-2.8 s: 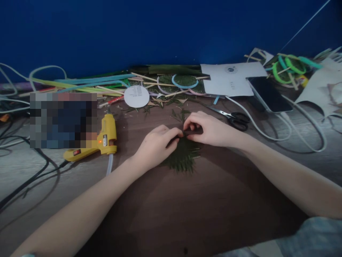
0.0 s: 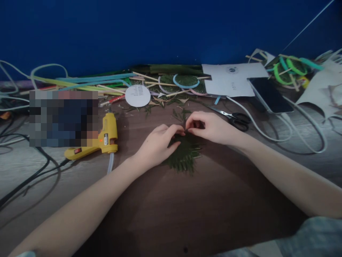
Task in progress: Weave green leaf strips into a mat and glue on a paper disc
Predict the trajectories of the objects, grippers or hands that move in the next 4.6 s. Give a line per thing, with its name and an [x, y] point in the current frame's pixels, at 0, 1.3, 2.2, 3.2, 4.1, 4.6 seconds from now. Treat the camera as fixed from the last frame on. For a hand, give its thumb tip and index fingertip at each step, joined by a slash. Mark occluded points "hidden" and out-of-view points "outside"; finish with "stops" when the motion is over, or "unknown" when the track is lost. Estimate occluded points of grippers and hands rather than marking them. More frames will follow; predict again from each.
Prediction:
woven green leaf mat: [182, 151] [177, 146] stops
left hand: [176, 142]/[182, 135] [173, 140]/[167, 132] [174, 140]/[169, 132] [172, 140]/[167, 132] [173, 140]/[168, 132] [173, 140]/[170, 132]
right hand: [191, 131]/[189, 131] [182, 137]/[182, 133] stops

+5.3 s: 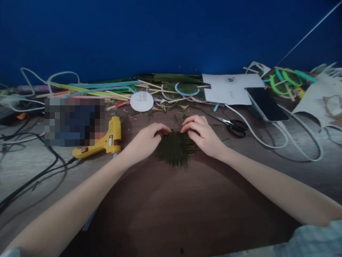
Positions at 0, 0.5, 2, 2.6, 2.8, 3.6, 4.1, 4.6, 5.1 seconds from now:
woven green leaf mat: [176, 148] [180, 149] [169, 159] stops
white notched paper sheet: [231, 89] [231, 89] [234, 77] [236, 64] [235, 64] [231, 86] stops
blue-rimmed woven fan: [187, 89] [187, 89] [186, 86] [184, 76] [185, 77] [183, 84] [182, 85] [185, 75] [184, 81]
pink-rimmed woven fan: [201, 96] [201, 96] [203, 89] [200, 76] [202, 77] [198, 85] [193, 87] hidden hidden
pale-rimmed woven fan: [170, 92] [170, 92] [170, 92] [170, 92] [170, 92] [170, 92] [170, 92] [157, 89] [160, 92]
left hand: [157, 135]/[170, 133] [167, 152]/[179, 154] [169, 155]/[174, 151] stops
right hand: [190, 132]/[184, 135] [203, 124]/[195, 121] [218, 96]/[206, 99] [227, 81]/[211, 76] [226, 81]/[211, 77] [179, 107]/[181, 96] [177, 108]/[170, 106] [189, 86]/[175, 77] [176, 103]/[172, 100]

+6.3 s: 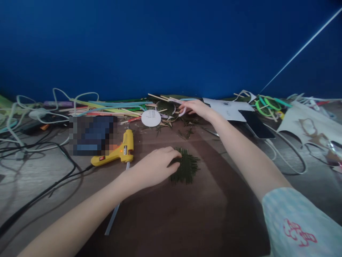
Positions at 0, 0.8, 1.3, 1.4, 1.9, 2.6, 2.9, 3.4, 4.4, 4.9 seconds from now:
long green leaf: [180, 99] [180, 99] [180, 99] [178, 99] [174, 83] [163, 67] [164, 101] [160, 107] [231, 42] [192, 67]
pale-rimmed woven fan: [166, 108] [175, 111] [175, 111] [175, 111] [175, 111] hidden hidden hidden hidden hidden
small pink pipe cleaner scrap: [182, 112] [192, 126] stops
left hand: [178, 163]/[182, 160] [179, 163]/[182, 160] [174, 159]/[177, 156] [173, 157]/[176, 155] [170, 151]/[174, 150] [162, 117]/[166, 119] [143, 97]/[153, 104] [152, 108]/[151, 107] [148, 100]/[143, 101] [142, 96]/[138, 91]
right hand: [180, 102]/[178, 110] [187, 114]/[185, 118] [184, 108]/[181, 110] [189, 102]/[186, 98] [194, 93]/[190, 89] [192, 85]/[190, 83] [185, 106]/[185, 107] [180, 107]/[178, 104] [231, 48]/[231, 50] [211, 69]/[206, 76]

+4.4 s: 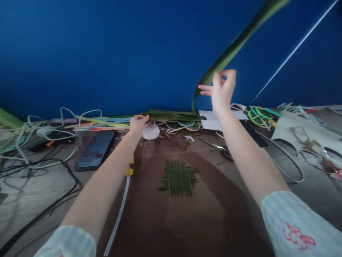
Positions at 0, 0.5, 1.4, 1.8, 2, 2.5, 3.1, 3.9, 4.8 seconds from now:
long green leaf: [216, 68] [185, 89] [157, 115] [130, 116] [117, 116] [110, 117] [104, 116] [127, 116] [131, 118]
black-handled scissors: [221, 148] [221, 148] [221, 148] [221, 149] [221, 149] [214, 143] [175, 126] [176, 121] [177, 123]
left hand: [149, 115]/[144, 117] [143, 115]/[139, 111] [156, 112]/[154, 117] [143, 115]/[139, 120] [141, 116]/[137, 120] [136, 113]/[134, 118] [124, 110]/[124, 116] [135, 115]/[135, 118] [139, 116]/[140, 119]
right hand: [217, 73]/[218, 74] [202, 89]/[198, 95] [168, 117]/[165, 119] [206, 148]/[202, 147] [230, 153]/[222, 147] [222, 153]/[215, 145] [168, 133]/[173, 132] [167, 127]/[172, 128] [169, 129]/[174, 130]

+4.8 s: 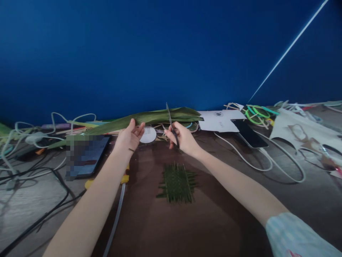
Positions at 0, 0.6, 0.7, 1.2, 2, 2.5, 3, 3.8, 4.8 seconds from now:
long green leaf: [125, 122] [120, 121] [112, 122] [113, 120] [147, 122] [147, 118] [134, 116] [151, 120] [147, 121]
black-handled scissors: [172, 126] [177, 125] [179, 125] [170, 130] [168, 129] [181, 124] [179, 127] [168, 129] [181, 126]
left hand: [133, 120]/[134, 123] [133, 120]/[130, 122] [133, 121]/[130, 122] [130, 119]/[127, 121] [151, 124]/[149, 127] [129, 120]/[129, 120] [124, 117]/[123, 121] [142, 120]/[140, 122] [136, 121]/[137, 119]
right hand: [164, 133]/[170, 134] [170, 130]/[176, 132] [172, 129]/[178, 131] [166, 136]/[169, 138] [163, 137]/[166, 139] [173, 127]/[178, 130] [172, 129]/[176, 133] [163, 137]/[166, 139] [173, 128]/[178, 132]

